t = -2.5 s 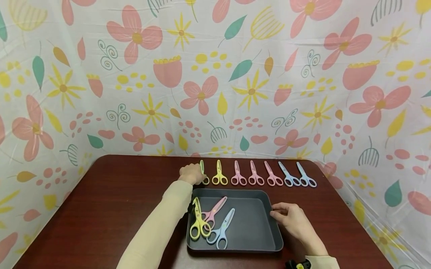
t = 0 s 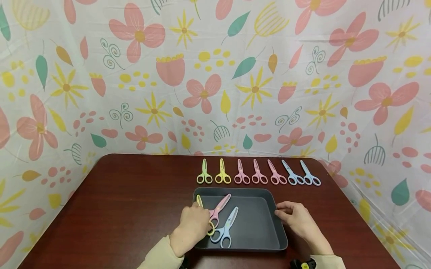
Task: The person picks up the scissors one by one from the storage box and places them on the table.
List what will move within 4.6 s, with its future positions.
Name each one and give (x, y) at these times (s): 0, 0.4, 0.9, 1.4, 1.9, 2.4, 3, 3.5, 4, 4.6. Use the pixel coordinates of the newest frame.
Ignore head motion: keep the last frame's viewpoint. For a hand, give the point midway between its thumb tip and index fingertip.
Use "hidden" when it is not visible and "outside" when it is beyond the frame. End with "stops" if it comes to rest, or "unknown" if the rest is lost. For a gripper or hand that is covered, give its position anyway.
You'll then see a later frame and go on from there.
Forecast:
yellow scissors: (203, 215) (211, 214) (218, 220) (219, 219) (213, 202) (199, 182) (188, 173) stops
left hand: (214, 225) (215, 227) (214, 227) (216, 227) (211, 213) (197, 194) (191, 183) stops

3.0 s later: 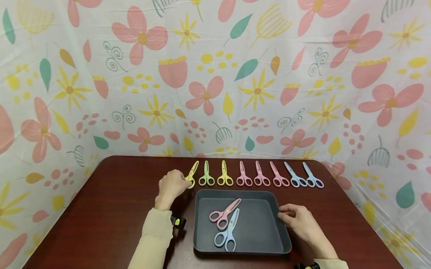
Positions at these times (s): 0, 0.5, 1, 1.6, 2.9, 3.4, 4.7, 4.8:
left hand: (193, 185) (193, 182) (193, 183) (194, 182) (223, 189) (228, 206) (231, 219) (231, 218)

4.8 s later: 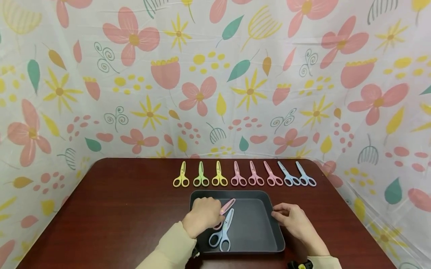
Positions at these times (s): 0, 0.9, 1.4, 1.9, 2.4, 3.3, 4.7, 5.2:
pink scissors: (222, 211) (221, 212) (222, 209) (220, 199) (214, 191) (172, 178) (166, 176) (165, 175)
left hand: (225, 218) (220, 218) (222, 215) (222, 207) (215, 199) (178, 188) (171, 184) (170, 183)

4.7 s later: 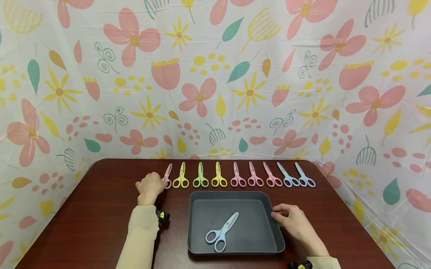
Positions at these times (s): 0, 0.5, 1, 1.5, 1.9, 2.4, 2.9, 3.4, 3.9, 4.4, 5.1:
left hand: (171, 185) (170, 184) (171, 183) (175, 179) (181, 181) (188, 183) (200, 191) (217, 209) (228, 233) (226, 237) (222, 237)

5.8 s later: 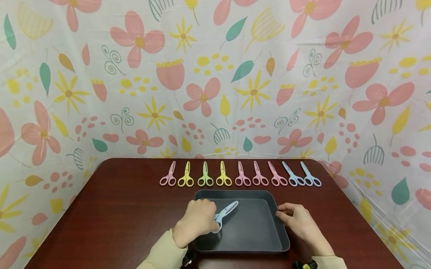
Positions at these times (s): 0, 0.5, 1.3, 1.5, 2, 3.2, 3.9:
light blue scissors: (220, 216) (207, 200) (171, 181) (165, 178) (154, 175) stops
left hand: (219, 225) (205, 211) (171, 193) (165, 192) (158, 186) (157, 183) (155, 184)

